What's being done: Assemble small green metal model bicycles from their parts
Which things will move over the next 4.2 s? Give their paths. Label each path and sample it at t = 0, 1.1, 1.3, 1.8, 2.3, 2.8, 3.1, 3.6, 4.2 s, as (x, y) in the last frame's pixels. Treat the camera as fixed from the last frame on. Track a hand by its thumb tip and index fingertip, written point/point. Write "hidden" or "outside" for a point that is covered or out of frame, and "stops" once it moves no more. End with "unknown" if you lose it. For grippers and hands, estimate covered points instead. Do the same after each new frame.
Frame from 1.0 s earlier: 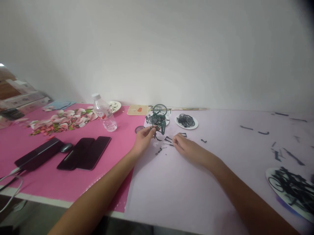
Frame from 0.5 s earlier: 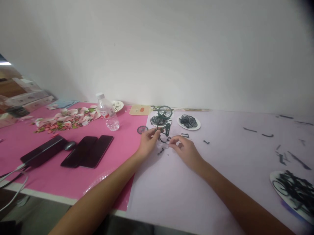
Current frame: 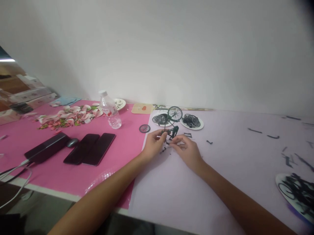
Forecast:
right hand: (171, 143)/(173, 142) (172, 140)/(178, 138) (172, 140)/(179, 137) (173, 140)/(179, 138) (173, 140)/(178, 138) (174, 139)/(178, 139) (175, 139)/(180, 138) stops

